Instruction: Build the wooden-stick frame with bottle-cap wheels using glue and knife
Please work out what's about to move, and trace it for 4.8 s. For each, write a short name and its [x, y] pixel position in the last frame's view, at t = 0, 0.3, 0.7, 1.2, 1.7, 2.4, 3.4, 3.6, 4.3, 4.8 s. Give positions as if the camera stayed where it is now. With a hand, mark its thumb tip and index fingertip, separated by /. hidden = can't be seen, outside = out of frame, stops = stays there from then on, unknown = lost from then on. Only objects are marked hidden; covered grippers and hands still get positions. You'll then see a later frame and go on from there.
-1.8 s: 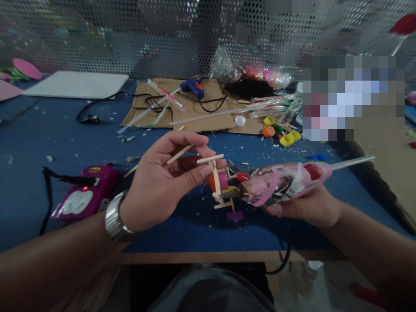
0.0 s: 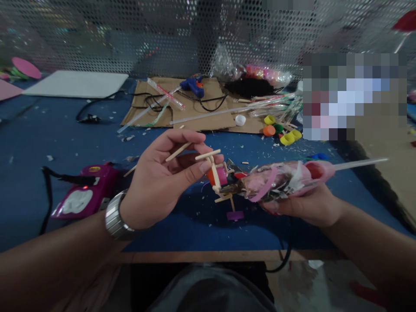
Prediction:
pink hot glue gun: [285, 183] [285, 182] [285, 182] [283, 180] [282, 179] [286, 178] hidden [298, 149] [286, 164] [278, 185]
wooden stick frame with orange cap wheel: [216, 175] [217, 174] [216, 174] [215, 171] [215, 171] [214, 170] [205, 164] [204, 162] [204, 166] [206, 170]
short wooden stick: [178, 152] [178, 151] [178, 151] [177, 150] [178, 149] [177, 149] [179, 145] [176, 143] [178, 144] [181, 147]
left hand: [216, 163]/[201, 144] [216, 163]/[201, 143] [215, 163]/[200, 143] [215, 161]/[200, 141] [217, 161]/[200, 140] [218, 160]/[199, 141] [207, 153]/[196, 138] [206, 152]/[195, 135] [209, 155]/[198, 135] [211, 160]/[202, 139]
right hand: [260, 211]/[247, 193] [260, 211]/[247, 187] [259, 210]/[247, 186] [261, 209]/[246, 193] [259, 203]/[248, 188] [266, 203]/[250, 189] [303, 144]/[283, 156] [272, 141]/[270, 147] [273, 150]/[270, 159] [296, 155]/[294, 158]

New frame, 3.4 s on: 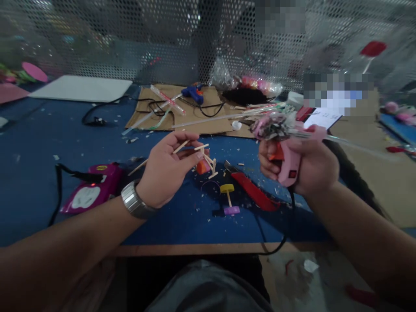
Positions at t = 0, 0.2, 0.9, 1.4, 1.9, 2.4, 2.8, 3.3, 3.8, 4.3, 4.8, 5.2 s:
pink hot glue gun: hidden [278, 147] [273, 162] [266, 179] stops
wooden stick frame with orange cap wheel: [205, 164] [204, 162] [204, 165] [205, 169] [202, 174] [207, 177] [211, 176] [214, 178] stops
short wooden stick: [181, 146] [179, 145] [181, 145] [184, 148] [205, 148] [227, 147] [246, 146] [236, 165] [234, 172] [236, 177] stops
left hand: [206, 154]/[197, 140] [206, 153]/[196, 138] [208, 156]/[198, 138] [210, 160]/[203, 141] [216, 173]/[214, 149] [214, 171]/[212, 146] [210, 171]/[210, 155] [217, 171]/[218, 159] [216, 173]/[223, 161] [216, 174]/[226, 169] [217, 175]/[227, 171] [215, 176]/[227, 173]
right hand: [286, 145]/[272, 156] [264, 144]/[262, 149] [266, 152]/[263, 161] [285, 157]/[284, 160] [205, 160]/[197, 163] [235, 139]/[233, 137] [245, 155]/[245, 145] [241, 168]/[238, 166] [240, 177]/[235, 179] [240, 182]/[241, 186] [239, 183]/[243, 187] [238, 180]/[248, 187]

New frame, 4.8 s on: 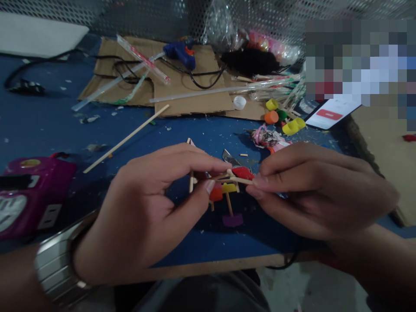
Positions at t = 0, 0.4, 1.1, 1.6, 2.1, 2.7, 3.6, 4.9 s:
wooden stick frame with orange cap wheel: [213, 185] [213, 186] [214, 188] [211, 189] [216, 201] [216, 195] [221, 219] [210, 210]
short wooden stick: [244, 181] [244, 181] [244, 179] [243, 180] [238, 180] [237, 181] [256, 219] [243, 189]
left hand: [215, 179]/[231, 173] [212, 181]/[230, 176] [214, 182]/[231, 177] [214, 183]/[228, 178] [219, 184]/[227, 172] [219, 183]/[223, 153] [226, 207]/[244, 174] [221, 184]/[227, 163]
right hand: [248, 190]/[256, 199] [247, 185]/[262, 199] [247, 186]/[264, 200] [245, 187]/[259, 198] [244, 188]/[253, 191] [243, 188]/[245, 194] [230, 180]/[236, 172] [269, 162]/[248, 162]

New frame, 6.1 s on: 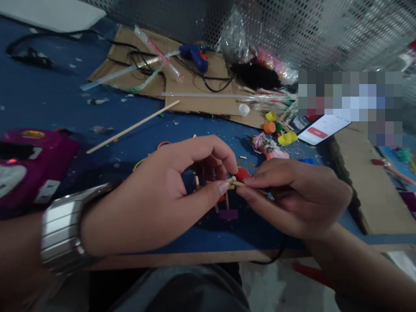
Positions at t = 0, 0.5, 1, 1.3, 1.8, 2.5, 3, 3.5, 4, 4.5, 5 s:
wooden stick frame with orange cap wheel: [217, 189] [223, 190] [224, 191] [214, 192] [210, 197] [230, 213] [224, 211] [215, 163] [208, 159] [211, 159] [210, 164]
short wooden stick: [244, 185] [248, 186] [249, 187] [242, 180] [239, 176] [236, 237] [216, 213] hidden hidden hidden hidden
left hand: [227, 179]/[233, 176] [224, 181]/[233, 165] [233, 184]/[234, 166] [225, 175]/[225, 158] [225, 171]/[222, 157] [233, 199]/[246, 173] [234, 185]/[244, 164] [206, 147]/[218, 148] [201, 144]/[214, 140] [203, 147]/[216, 145] [203, 156]/[224, 151]
right hand: [237, 193]/[243, 193] [238, 188]/[245, 196] [235, 187]/[242, 195] [245, 182]/[240, 178] [268, 166]/[244, 165] [282, 153]/[253, 163] [278, 153]/[251, 164] [287, 143]/[251, 157] [281, 144]/[250, 158] [279, 146]/[249, 159] [273, 146]/[249, 159]

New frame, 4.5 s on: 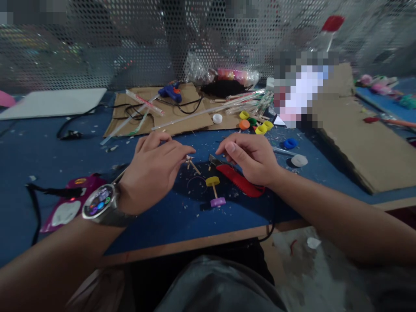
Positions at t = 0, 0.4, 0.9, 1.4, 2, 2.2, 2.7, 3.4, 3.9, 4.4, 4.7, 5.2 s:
wooden stick frame with orange cap wheel: [192, 166] [193, 170] [191, 169] [178, 165] [183, 171] stops
short wooden stick: hidden hidden hidden hidden hidden hidden hidden [222, 142] [202, 163] [199, 170] [199, 166] [175, 150]
left hand: [184, 159]/[196, 154] [186, 165]/[202, 157] [183, 166]/[201, 149] [141, 143]/[147, 121] [169, 143]/[162, 149] [174, 148]/[156, 162] [183, 149]/[170, 159] [166, 151]/[178, 160] [201, 171]/[198, 163] [201, 173]/[200, 170] [197, 171]/[198, 172] [176, 160]/[180, 154]
right hand: [224, 144]/[217, 157] [222, 145]/[218, 158] [222, 144]/[217, 156] [191, 152]/[182, 155] [183, 154]/[180, 153] [188, 154]/[185, 155] [194, 138]/[193, 139] [227, 146]/[226, 146] [209, 162]/[209, 162] [205, 175]/[205, 171] [219, 160]/[220, 156] [226, 175]/[217, 158]

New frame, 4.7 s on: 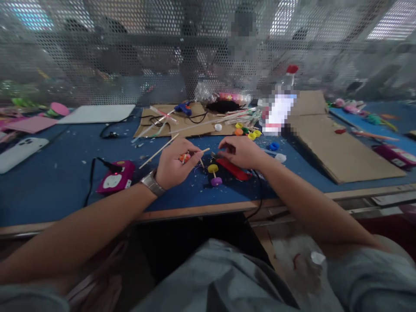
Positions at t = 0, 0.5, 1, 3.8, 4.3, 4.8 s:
short wooden stick: [203, 151] [189, 137] [181, 133] hidden hidden hidden
red utility knife: [232, 168] [235, 170] [247, 138] [204, 162] [203, 157] [208, 162]
left hand: [203, 153]/[203, 156] [190, 143]/[192, 141] [185, 138]/[186, 136] [203, 145]/[200, 155] [205, 138]/[201, 147] [212, 141]/[206, 150]
right hand: [218, 153]/[219, 151] [224, 167]/[217, 154] [245, 136]/[230, 134] unknown

